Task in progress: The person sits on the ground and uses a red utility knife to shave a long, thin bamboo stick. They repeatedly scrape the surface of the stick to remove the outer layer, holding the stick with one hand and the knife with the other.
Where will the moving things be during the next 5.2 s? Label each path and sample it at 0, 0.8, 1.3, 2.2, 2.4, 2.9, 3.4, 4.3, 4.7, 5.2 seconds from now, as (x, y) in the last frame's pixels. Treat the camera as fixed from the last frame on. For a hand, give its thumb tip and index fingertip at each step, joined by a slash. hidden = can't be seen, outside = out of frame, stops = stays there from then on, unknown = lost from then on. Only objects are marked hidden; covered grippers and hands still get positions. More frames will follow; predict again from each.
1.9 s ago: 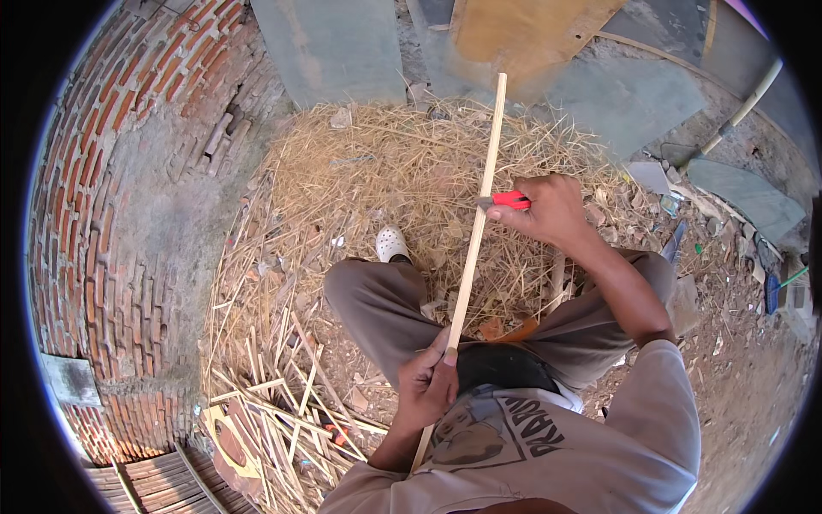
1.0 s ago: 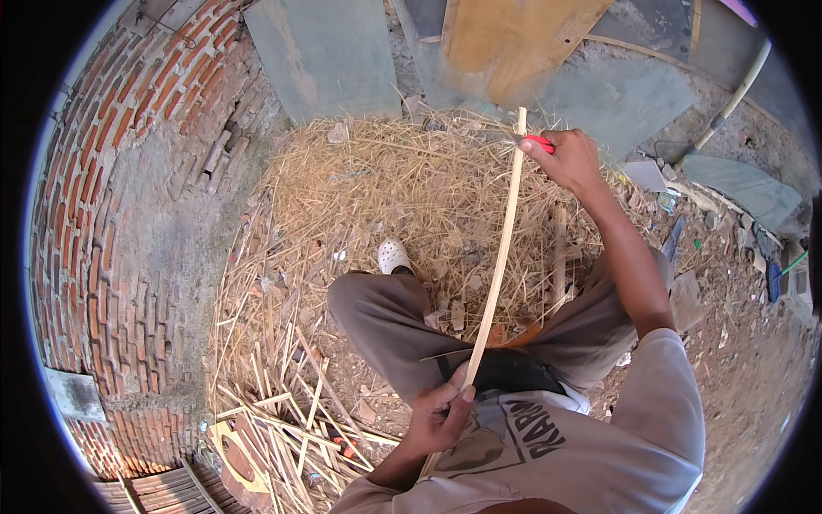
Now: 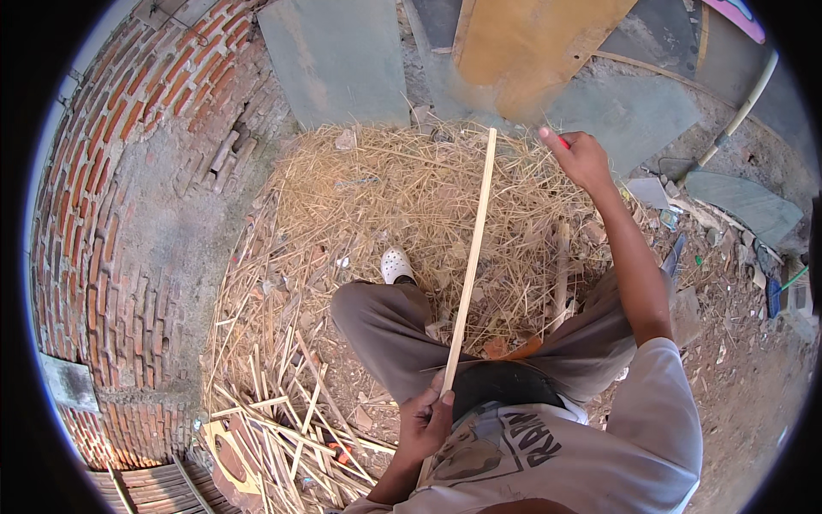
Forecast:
long thin bamboo stick: (464, 306) (470, 296) (544, 347) (489, 291) (478, 292) (473, 297) (480, 301) (456, 299) (459, 291) (479, 301)
red utility knife: (564, 143) (504, 240) (591, 128) (521, 206) (511, 225) (499, 264) (514, 200) (492, 251) (493, 241) (535, 161)
left hand: (450, 397)/(446, 367) (461, 384)/(457, 353) (490, 432)/(503, 404) (479, 385)/(479, 355) (469, 388)/(467, 356) (469, 393)/(466, 363) (474, 394)/(472, 362) (444, 370)/(450, 343) (446, 367)/(453, 337) (455, 390)/(464, 362)
right hand: (540, 135)/(565, 164) (483, 265)/(521, 237) (571, 108)/(585, 144) (494, 226)/(531, 219) (487, 246)/(521, 235) (480, 279)/(513, 256) (493, 212)/(527, 202) (474, 275)/(511, 253) (477, 260)/(516, 235) (516, 161)/(547, 169)

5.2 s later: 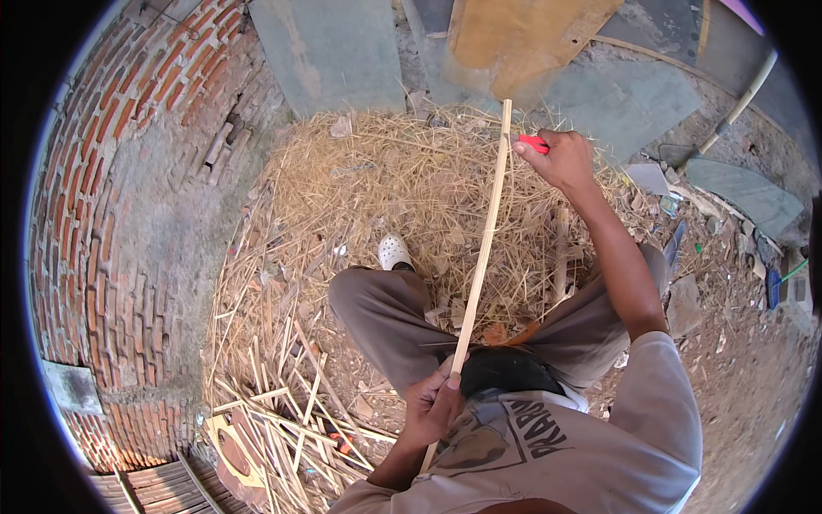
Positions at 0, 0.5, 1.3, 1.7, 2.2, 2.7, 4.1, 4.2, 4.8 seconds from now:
long thin bamboo stick: (477, 288) (453, 288) (468, 285) (485, 293) (491, 290) (486, 283) (467, 282) (461, 268) (350, 141)
red utility knife: (533, 144) (492, 245) (502, 220) (533, 156) (535, 193) (531, 200) (522, 198) (528, 169) (523, 194)
left hand: (454, 379)/(463, 350) (444, 369)/(443, 339) (454, 376)/(456, 343) (463, 392)/(465, 360) (460, 395)/(463, 366) (459, 392)/(462, 363) (447, 332)/(449, 299) (423, 317)/(420, 277) (472, 230)/(469, 213)
right hand: (513, 144)/(545, 152) (474, 254)/(505, 233) (479, 235)/(515, 219) (510, 161)/(541, 164) (514, 196)/(539, 191) (511, 211)/(539, 203) (506, 210)/(516, 186) (511, 182)/(527, 170) (504, 173)/(509, 200)

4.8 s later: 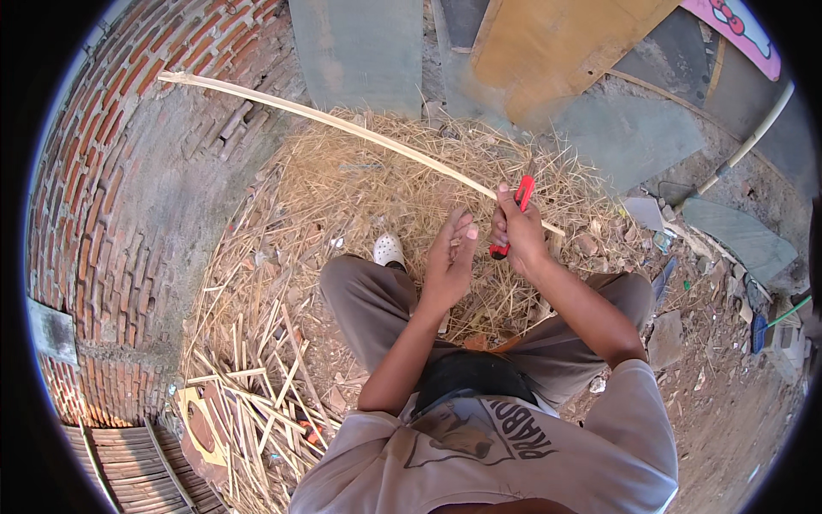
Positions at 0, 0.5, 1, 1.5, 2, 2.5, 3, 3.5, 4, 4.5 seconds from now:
long thin bamboo stick: (366, 135) (417, 160) (474, 202) (461, 225) (493, 268) (460, 260) (460, 264) (462, 265) (506, 303) (457, 250)
red utility knife: (518, 206) (500, 231) (487, 248) (485, 234) (526, 177) (476, 276) (485, 257) (499, 213) (600, 131) (527, 219)
left hand: (466, 232)/(465, 217) (411, 211)/(427, 236) (461, 272)/(455, 293) (453, 284)/(445, 286) (457, 341)/(450, 345) (448, 317)/(440, 328) (447, 312)/(445, 328) (447, 319)/(443, 334) (448, 384)/(442, 397) (440, 299)/(443, 324)
right hand: (502, 185)/(503, 210) (476, 239)/(484, 229) (470, 261)/(509, 241) (467, 251)/(506, 231) (515, 173)/(543, 189) (460, 284)/(496, 265) (463, 275)/(503, 261) (479, 229)/(517, 221) (583, 126)/(601, 148) (512, 226)/(545, 224)

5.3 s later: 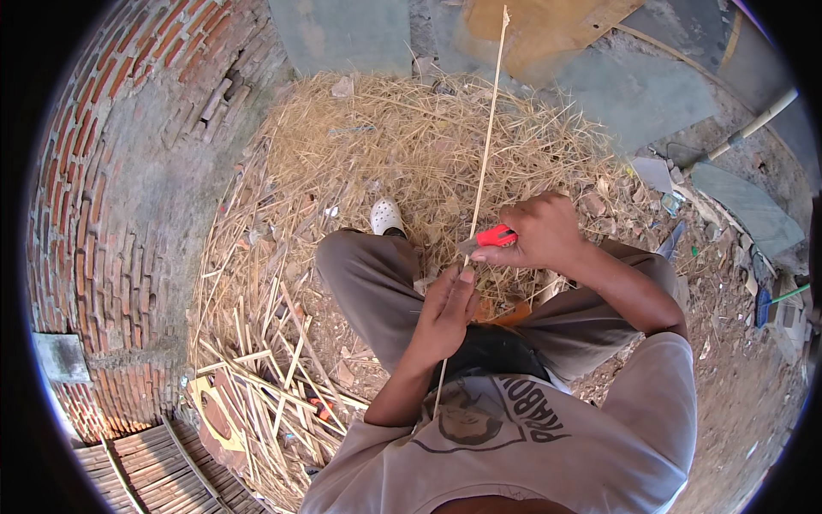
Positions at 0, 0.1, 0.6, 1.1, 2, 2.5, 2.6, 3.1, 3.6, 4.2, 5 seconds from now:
long thin bamboo stick: (477, 209) (477, 212) (512, 252) (485, 232) (476, 200) (477, 200) (474, 206) (489, 206) (499, 231) (459, 266) (478, 199)
red utility knife: (496, 236) (505, 209) (587, 97) (573, 123) (493, 249) (510, 186) (492, 223) (532, 153) (551, 143) (533, 166) (501, 206)
left hand: (466, 267)/(472, 289) (469, 266)/(473, 288) (486, 315)/(484, 337) (460, 289)/(469, 318) (458, 276)/(481, 276) (463, 284)/(475, 280) (462, 286)/(473, 281) (464, 312)/(469, 306) (453, 343)/(461, 337) (412, 378)/(420, 379) (468, 293)/(480, 302)
right hand: (480, 250)/(523, 224) (484, 237)/(527, 213) (567, 94)/(592, 110) (573, 108)/(578, 144) (478, 271)/(517, 235) (484, 217)/(526, 198) (478, 236)/(521, 214) (514, 158)/(552, 151) (533, 147)/(564, 152) (658, 88)/(658, 120) (482, 233)/(524, 205)

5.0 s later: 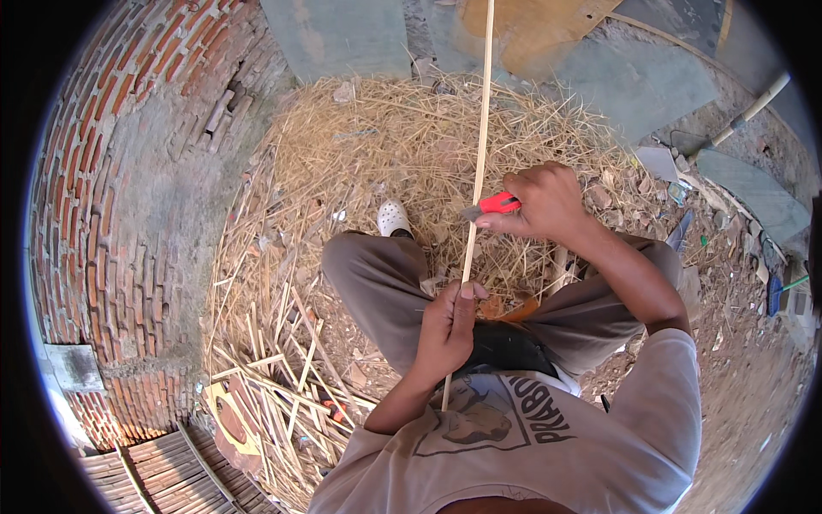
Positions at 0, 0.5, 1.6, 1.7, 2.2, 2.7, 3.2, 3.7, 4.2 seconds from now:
long thin bamboo stick: (477, 197) (522, 240) (479, 206) (467, 205) (470, 203) (466, 207) (504, 256) (433, 246) (466, 216)
red utility knife: (500, 203) (580, 96) (492, 223) (485, 238) (491, 237) (493, 188) (567, 96) (538, 140) (497, 200)
left hand: (469, 290)/(483, 299) (478, 345)/(488, 353) (456, 317)/(468, 326) (451, 310)/(467, 322) (459, 298)/(470, 305) (466, 303)/(473, 306) (463, 358)/(470, 364) (411, 357)/(426, 368) (453, 271)/(461, 299)
right hand: (481, 230)/(523, 201) (553, 98)/(580, 119) (475, 249)/(516, 219) (472, 262)/(512, 228) (473, 268)/(518, 233) (481, 200)/(524, 181) (549, 96)/(575, 107) (584, 104)/(608, 132) (478, 228)/(517, 207)

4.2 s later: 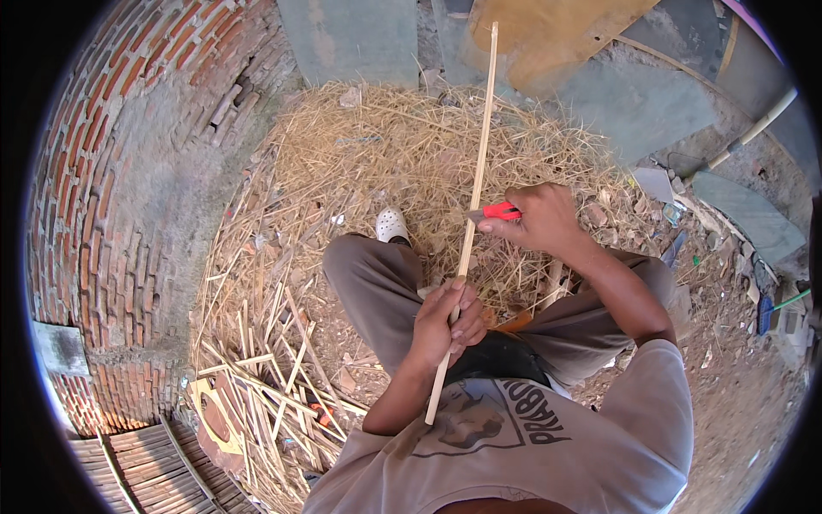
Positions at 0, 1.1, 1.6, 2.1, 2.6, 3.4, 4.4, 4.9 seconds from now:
long thin bamboo stick: (471, 224) (500, 237) (456, 266) (474, 201) (473, 208) (508, 261) (491, 240) (498, 265)
red utility knife: (501, 211) (549, 138) (529, 176) (505, 217) (502, 218) (599, 108) (539, 145) (578, 110)
left hand: (456, 277)/(463, 304) (465, 308)/(465, 340) (404, 360)/(405, 386) (453, 282)/(457, 312) (454, 291)/(455, 323) (455, 360)/(449, 387) (464, 322)/(460, 350) (455, 360)/(446, 385)
right hand: (482, 236)/(519, 219) (528, 138)/(557, 152) (599, 97)/(610, 132) (483, 240)/(524, 218) (482, 238)/(523, 210) (581, 96)/(595, 129) (517, 151)/(550, 156) (561, 104)/(580, 122)

